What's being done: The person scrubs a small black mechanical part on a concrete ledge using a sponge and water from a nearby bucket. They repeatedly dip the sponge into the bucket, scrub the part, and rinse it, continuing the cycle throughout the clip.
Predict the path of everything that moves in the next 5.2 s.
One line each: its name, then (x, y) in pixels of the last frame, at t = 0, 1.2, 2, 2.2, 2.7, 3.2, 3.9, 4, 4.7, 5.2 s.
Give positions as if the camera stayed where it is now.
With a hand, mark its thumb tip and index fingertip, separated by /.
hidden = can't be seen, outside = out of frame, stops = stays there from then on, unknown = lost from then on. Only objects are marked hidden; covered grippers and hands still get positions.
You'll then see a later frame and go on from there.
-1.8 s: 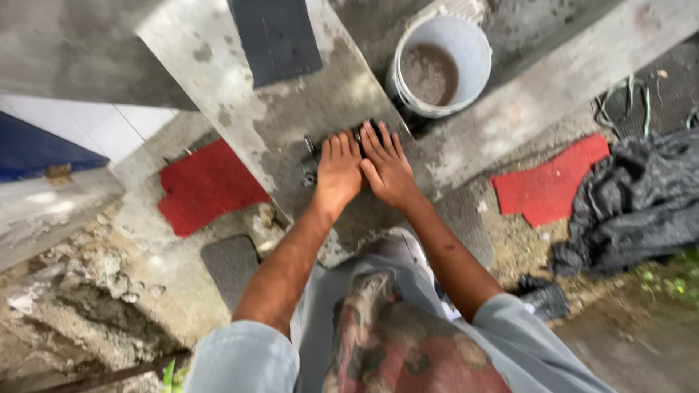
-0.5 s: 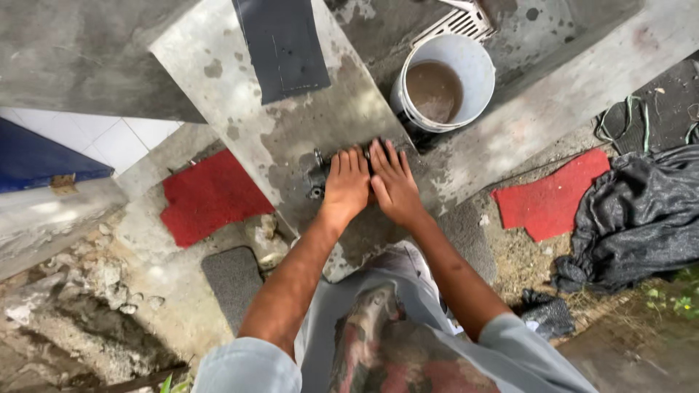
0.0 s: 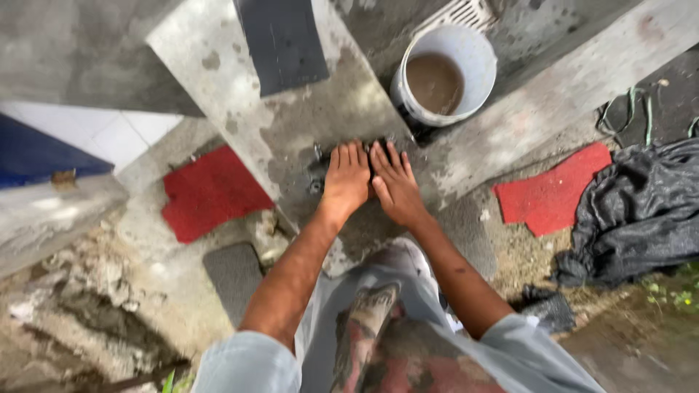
left hand: (371, 175)/(358, 142) (374, 173)/(354, 137) (394, 187)/(356, 143) (394, 184)/(356, 143) (391, 177)/(356, 139) (391, 180)/(356, 141) stops
right hand: (375, 170)/(373, 142) (379, 188)/(381, 161) (433, 79)/(432, 74) (420, 100)/(418, 94) (412, 145)/(411, 130) (403, 142)/(400, 130) (385, 172)/(372, 144) (384, 172)/(371, 145) (384, 181)/(374, 151) (431, 173)/(418, 150)

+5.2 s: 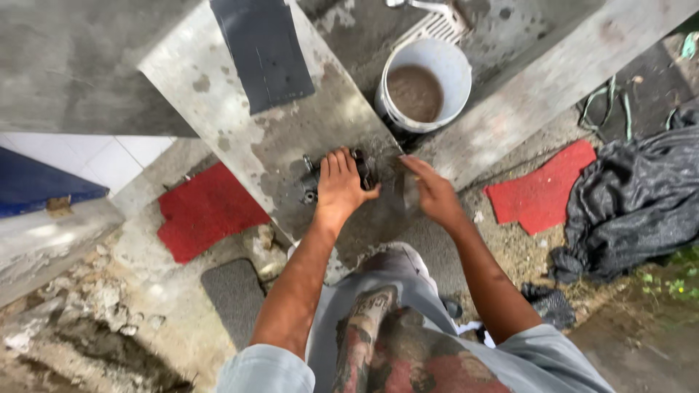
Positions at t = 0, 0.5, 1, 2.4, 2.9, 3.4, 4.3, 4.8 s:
black and yellow sponge: hidden hidden (419, 99) (416, 99) (369, 144) (367, 158) (364, 177) (365, 176)
left hand: (379, 189)/(341, 148) (381, 184)/(345, 149) (383, 170)/(344, 143) (362, 157)/(353, 162) (364, 154)/(353, 156) (360, 151)/(353, 147) (354, 156)/(348, 155) (356, 156)/(350, 156)
right hand: (419, 177)/(405, 156) (410, 104)/(416, 97) (417, 97)/(411, 93) (415, 87)/(421, 79) (383, 149)/(372, 136) (376, 194)/(373, 174) (372, 203)/(367, 183) (371, 202)/(368, 182)

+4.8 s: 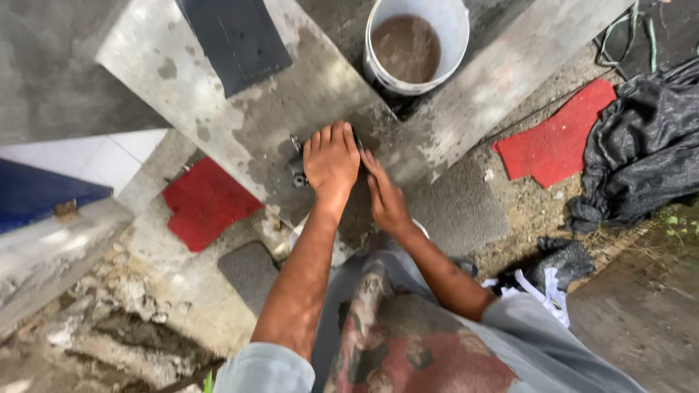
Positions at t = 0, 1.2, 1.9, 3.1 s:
black and yellow sponge: (359, 145) (356, 132) (355, 129) (358, 134)
right hand: (370, 173)/(364, 151) (366, 150)/(360, 125) stops

